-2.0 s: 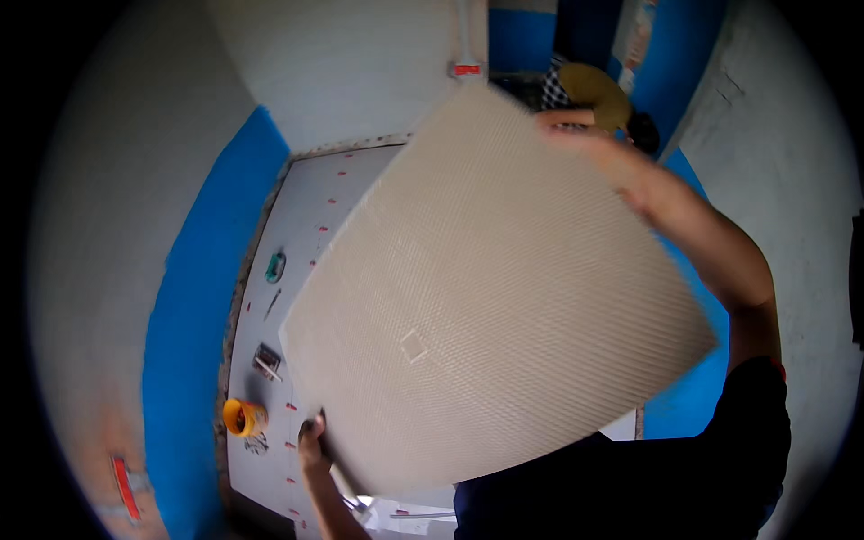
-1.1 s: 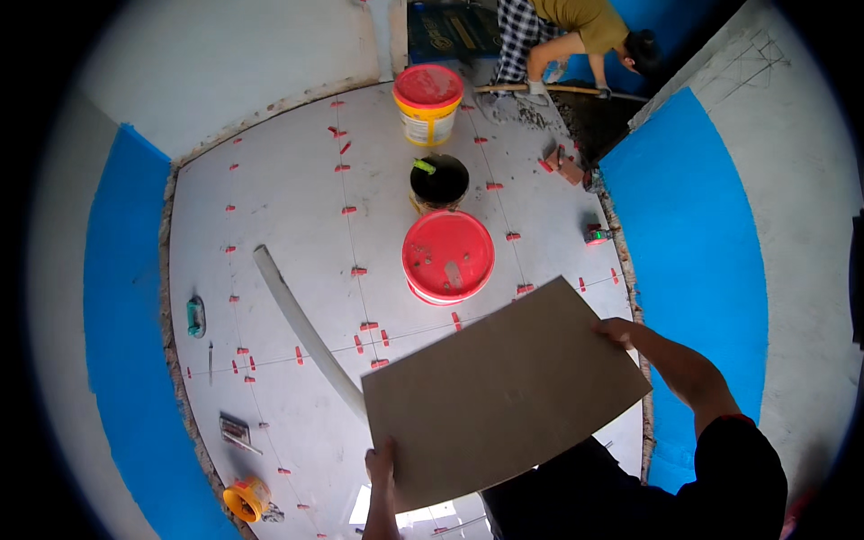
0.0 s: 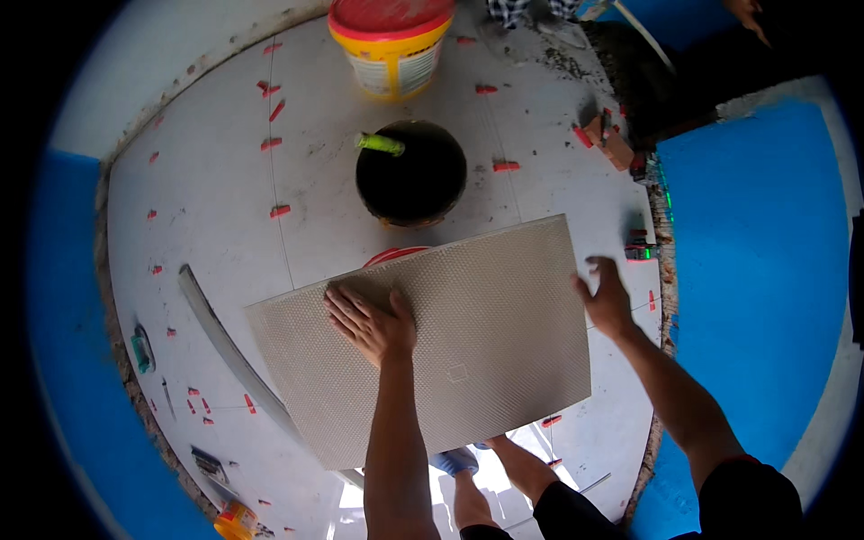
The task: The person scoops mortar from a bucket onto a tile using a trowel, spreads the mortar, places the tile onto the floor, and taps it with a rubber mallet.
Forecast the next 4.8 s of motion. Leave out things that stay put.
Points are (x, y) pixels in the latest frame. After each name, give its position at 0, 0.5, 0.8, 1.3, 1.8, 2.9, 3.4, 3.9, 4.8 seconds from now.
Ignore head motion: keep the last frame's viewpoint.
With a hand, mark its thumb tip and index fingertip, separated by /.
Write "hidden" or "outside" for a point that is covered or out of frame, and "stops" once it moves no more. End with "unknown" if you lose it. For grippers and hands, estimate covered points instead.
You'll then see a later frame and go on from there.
large beige textured tile: (432, 344) (414, 343) (404, 346) (433, 330) (410, 339) (413, 339) (422, 341) (436, 341) (414, 351)
green-handled trowel: (385, 144) (376, 133) (401, 141) (438, 154) (472, 167) (384, 153) (413, 161) (524, 362) (459, 210)
left hand: (393, 292)/(338, 289) (410, 299)/(353, 291) (408, 306)/(349, 297) (411, 297)/(353, 288) (408, 301)/(351, 293) (405, 303)/(349, 294) (391, 300)/(347, 289) (381, 290)/(343, 279) (389, 298)/(349, 287)
right hand: (573, 277)/(591, 263) (389, 147)/(367, 133) (430, 170)/(428, 168) (442, 164)/(444, 164) (449, 181)/(452, 184) (426, 175)/(431, 166) (480, 204)/(484, 191) (574, 393)/(573, 375) (511, 282)/(535, 273)

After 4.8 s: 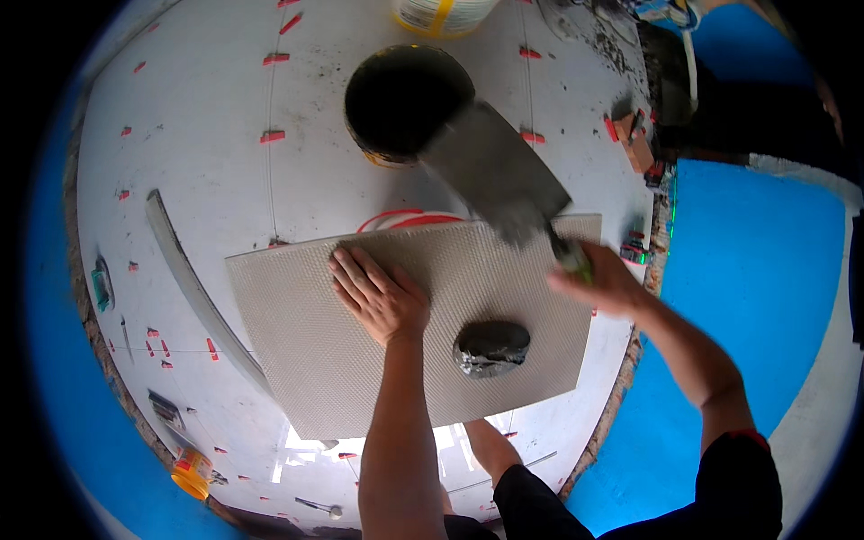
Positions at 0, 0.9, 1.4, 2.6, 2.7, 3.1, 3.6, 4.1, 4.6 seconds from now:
large beige textured tile: (419, 331) (393, 325) (402, 325) (441, 319) (437, 320) (429, 326) (408, 328) (397, 321) (412, 324)
green-handled trowel: (513, 193) (412, 114) (394, 103) (530, 344) (527, 360) (548, 306) (415, 80) (404, 106) (411, 103)
right hand: (548, 281)/(566, 273) (418, 113)/(435, 111) (415, 97)/(437, 86) (560, 373)/(577, 362) (554, 392)/(572, 382) (579, 358)/(582, 356) (428, 102)/(439, 105) (404, 106)/(429, 102) (452, 100)/(468, 108)

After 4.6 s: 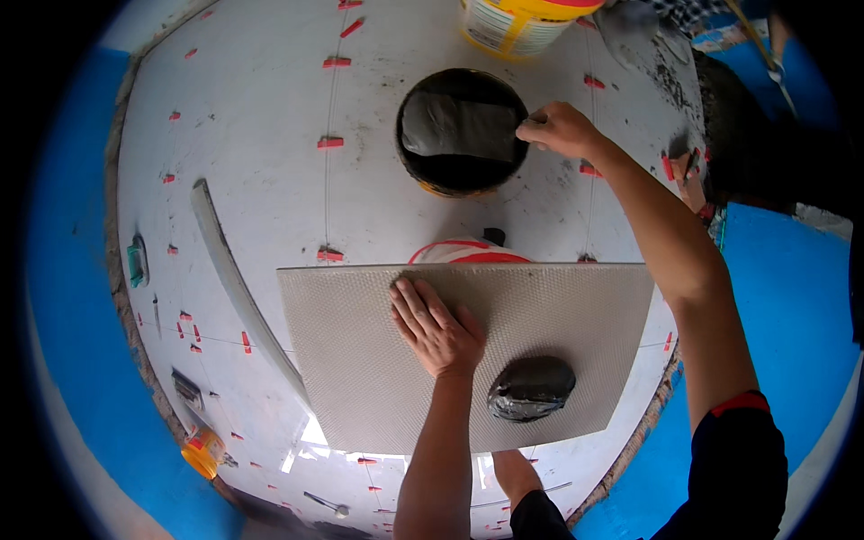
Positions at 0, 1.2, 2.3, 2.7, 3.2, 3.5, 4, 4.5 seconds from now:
large beige textured tile: (462, 358) (463, 359) (441, 358) (439, 353) (452, 359) (453, 364) (454, 365) (478, 349)
green-handled trowel: (479, 130) (580, 397) (519, 129) (457, 126) (467, 127) (531, 197) (589, 406) (556, 385)
left hand: (459, 306)/(414, 281) (370, 353)/(332, 335) (417, 339)/(366, 327) (418, 339)/(367, 328) (415, 338)/(364, 323) (409, 331)/(359, 320) (413, 320)/(363, 308) (398, 315)/(365, 296)
right hand: (522, 133)/(536, 142) (565, 444)/(582, 446) (472, 142)/(482, 139) (471, 128)/(491, 119) (519, 123)/(527, 134) (611, 233)/(624, 232) (567, 453)/(590, 449) (543, 418)/(559, 417)

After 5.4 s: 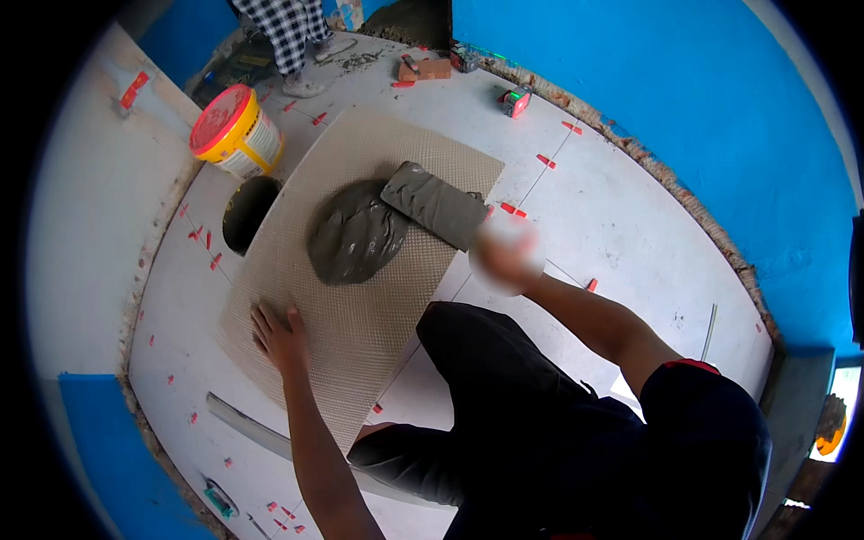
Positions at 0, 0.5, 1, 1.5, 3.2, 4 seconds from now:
large beige textured tile: (351, 270) (360, 261) (357, 252) (356, 255) (354, 273) (358, 270)
green-handled trowel: (445, 213) (478, 278) (485, 186) (539, 251) (378, 241) (333, 249)
left hand: (289, 308)/(257, 305) (296, 306)/(262, 305) (296, 306)/(264, 303) (298, 306)/(267, 306) (284, 374)/(291, 386) (282, 378)/(292, 387)
right hand: (478, 254)/(485, 240) (510, 314)/(512, 304) (509, 251)/(519, 249) (571, 270)/(572, 295) (427, 245)/(436, 231) (370, 250)/(381, 229)

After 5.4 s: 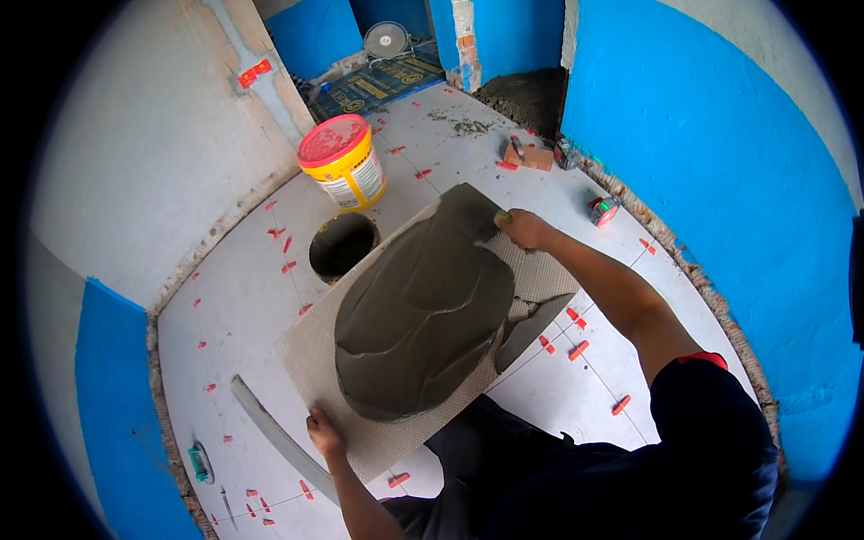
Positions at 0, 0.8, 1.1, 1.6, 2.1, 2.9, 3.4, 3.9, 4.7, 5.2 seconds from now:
large beige textured tile: (425, 324) (426, 320) (421, 328) (425, 327) (429, 319) (421, 341) (433, 330) (410, 333) stops
green-handled trowel: (475, 215) (490, 204) (446, 244) (463, 215) (463, 166) (390, 239) (410, 222) (392, 380) (350, 324) (336, 287)
left hand: (314, 408)/(322, 418) (314, 409)/(321, 419) (315, 409)/(322, 419) (315, 409)/(322, 419) (319, 406)/(324, 415) (329, 417)/(318, 409) (344, 410)/(332, 399) (330, 418)/(319, 411) (314, 408)/(325, 410) (312, 410)/(322, 413)
right hand: (497, 219)/(510, 232) (509, 215)/(523, 222) (468, 257)/(477, 272) (485, 221)/(504, 226) (472, 183)/(486, 175) (421, 231)/(435, 229) (431, 214)/(442, 217) (418, 366)/(427, 360) (384, 318)/(387, 302) (352, 283)/(365, 273)

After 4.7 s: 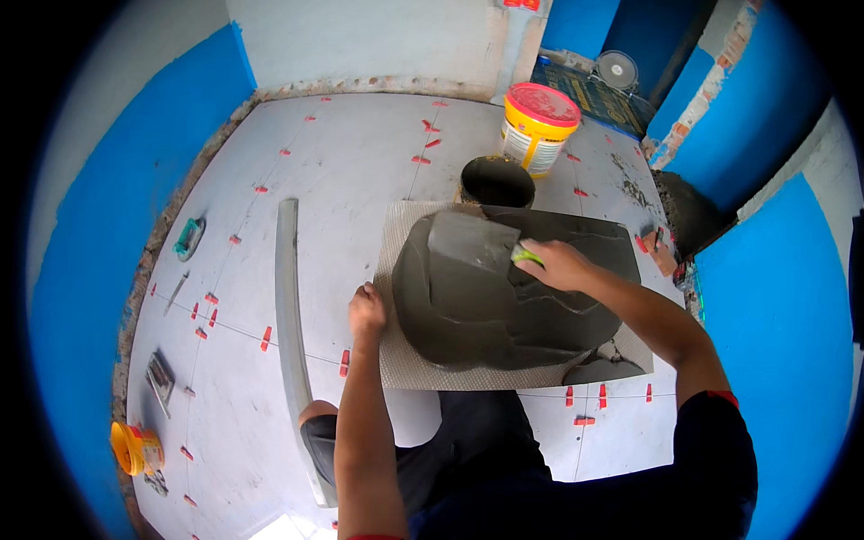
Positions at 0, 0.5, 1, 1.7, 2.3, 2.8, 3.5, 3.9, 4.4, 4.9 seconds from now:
large beige textured tile: (513, 294) (509, 299) (502, 298) (500, 290) (503, 291) (501, 292) (502, 290) (492, 295) (493, 306) (504, 304)
green-handled trowel: (483, 246) (491, 208) (481, 212) (464, 226) (452, 241) (450, 192) (441, 288) (437, 351) (435, 396) (508, 346)
left hand: (367, 282)/(369, 292) (364, 282)/(364, 292) (364, 282)/(365, 294) (363, 280)/(366, 291) (357, 280)/(366, 288) (358, 278)/(360, 287) (347, 284)/(360, 289) (363, 317)/(374, 321) (360, 329)/(371, 329) (361, 337)/(370, 334)
right hand: (520, 266)/(526, 257) (510, 218)/(520, 220) (513, 223)/(523, 230) (498, 218)/(505, 233) (490, 250)/(495, 239) (471, 195)/(486, 195) (476, 282)/(489, 292) (474, 354)/(487, 352) (469, 418)/(476, 398) (547, 383)/(550, 378)

